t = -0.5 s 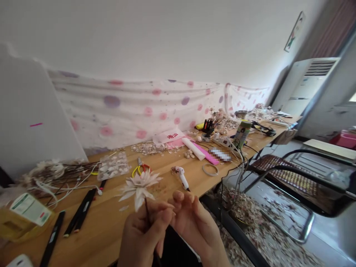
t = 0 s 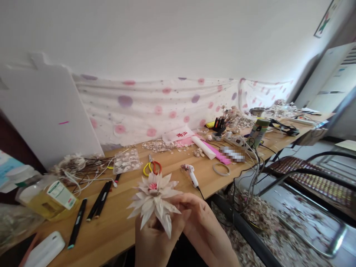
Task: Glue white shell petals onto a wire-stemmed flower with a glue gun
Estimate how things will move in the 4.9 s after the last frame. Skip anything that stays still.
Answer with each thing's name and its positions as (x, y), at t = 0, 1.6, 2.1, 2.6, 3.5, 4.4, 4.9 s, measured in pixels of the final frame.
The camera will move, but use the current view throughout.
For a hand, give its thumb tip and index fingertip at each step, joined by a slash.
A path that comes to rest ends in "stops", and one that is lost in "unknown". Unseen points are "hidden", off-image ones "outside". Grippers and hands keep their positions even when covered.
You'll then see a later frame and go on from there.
white shell flower on a wire stem: (155, 200) (154, 221) (163, 209) (133, 181) (125, 171) (138, 167) (145, 170)
white glue gun with red floral pattern: (191, 173) (191, 173) (191, 173) (191, 173) (189, 168) (164, 177) (166, 182)
left hand: (183, 208)/(177, 202) (154, 203)/(152, 199) (167, 211)/(169, 213) (144, 192)/(147, 201) (133, 182)/(138, 190) (138, 174)/(146, 184) (145, 178)/(152, 187)
right hand: (197, 205)/(181, 198) (176, 208)/(172, 216) (186, 189)/(184, 200) (301, 198)/(309, 199) (185, 171)/(191, 176) (166, 189)/(168, 192) (160, 193)/(169, 194)

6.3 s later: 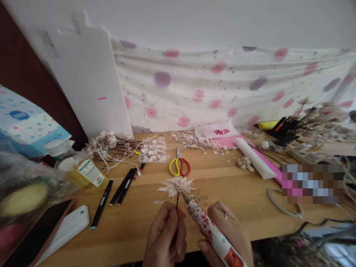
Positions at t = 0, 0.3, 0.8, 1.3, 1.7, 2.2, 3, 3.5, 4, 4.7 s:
white shell flower on a wire stem: (178, 186) (135, 178) (123, 179) (119, 180) (121, 180) (112, 192) (133, 186) (136, 188) (147, 190) (154, 196)
white glue gun with red floral pattern: (211, 232) (222, 202) (229, 192) stops
small white shell petal: (158, 202) (158, 202) (158, 202) (158, 202) (155, 199) (157, 201) (151, 214) (157, 219) (154, 207) (162, 202)
left hand: (174, 206)/(182, 217) (141, 197)/(144, 206) (130, 193)/(133, 201) (122, 194)/(127, 203) (123, 196)/(129, 204) (115, 214)/(122, 219) (150, 210)/(142, 212) (137, 210)/(146, 217) (144, 223)/(152, 235) (154, 230)/(159, 245)
right hand: (197, 238)/(208, 239) (210, 200)/(214, 206) (232, 186)/(248, 182) (159, 201)/(159, 199) (159, 198)/(159, 201) (160, 201)/(164, 204) (157, 213)/(160, 214) (162, 212)/(162, 219) (163, 205)/(154, 210) (170, 205)/(164, 204)

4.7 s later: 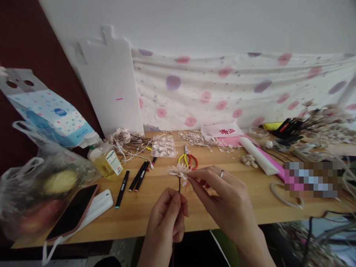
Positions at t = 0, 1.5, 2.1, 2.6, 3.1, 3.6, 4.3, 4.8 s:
white shell flower on a wire stem: (179, 172) (186, 178) (191, 184) (193, 187) (195, 184) (192, 185) (162, 184) (155, 186)
left hand: (183, 191)/(184, 206) (189, 206)/(189, 216) (192, 206)/(193, 218) (196, 221)/(196, 225) (193, 211)/(194, 226) (188, 225)/(178, 233) (201, 199)/(195, 201) (183, 188)/(185, 198)
right hand: (192, 177)/(188, 177) (201, 206)/(189, 184) (211, 219)/(194, 197) (210, 227)/(193, 200) (213, 229)/(196, 201) (202, 222)/(187, 200) (218, 202)/(195, 199) (203, 201)/(184, 191)

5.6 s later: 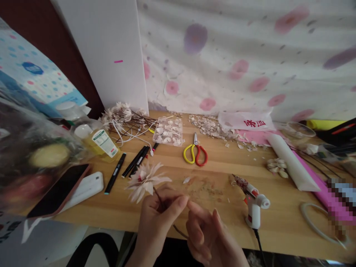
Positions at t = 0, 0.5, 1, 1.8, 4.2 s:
white shell flower on a wire stem: (148, 180) (148, 170) (186, 177) (192, 215) (184, 211)
left hand: (184, 195)/(185, 204) (169, 181)/(161, 205) (203, 200)/(202, 209) (213, 230)/(210, 230) (196, 226)/(192, 236)

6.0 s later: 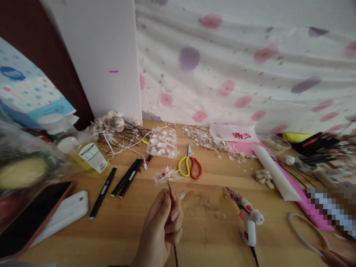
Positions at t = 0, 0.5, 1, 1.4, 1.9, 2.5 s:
white shell flower on a wire stem: (167, 176) (176, 174) (193, 211) hidden hidden hidden
white glue gun with red floral pattern: (247, 211) (268, 229) (311, 266) hidden hidden hidden
left hand: (174, 194)/(174, 205) (185, 206)/(181, 209) unknown

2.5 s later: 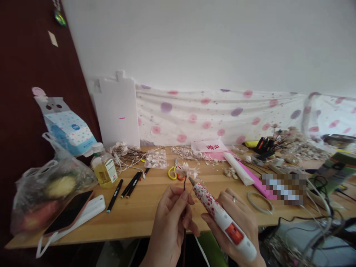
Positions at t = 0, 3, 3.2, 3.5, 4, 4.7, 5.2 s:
white shell flower on a wire stem: (186, 173) hidden (148, 177) (151, 175) (163, 166) (176, 173) (180, 174)
white glue gun with red floral pattern: (220, 215) (209, 184) stops
small white shell petal: hidden (173, 192) (171, 194) (173, 188) (169, 183) (180, 180) (185, 181)
right hand: (203, 209)/(214, 217) (174, 190)/(172, 190) (174, 191)/(174, 191) (175, 183)/(176, 186) (173, 180)/(168, 178) (186, 184)/(181, 183) (188, 182)/(185, 183)

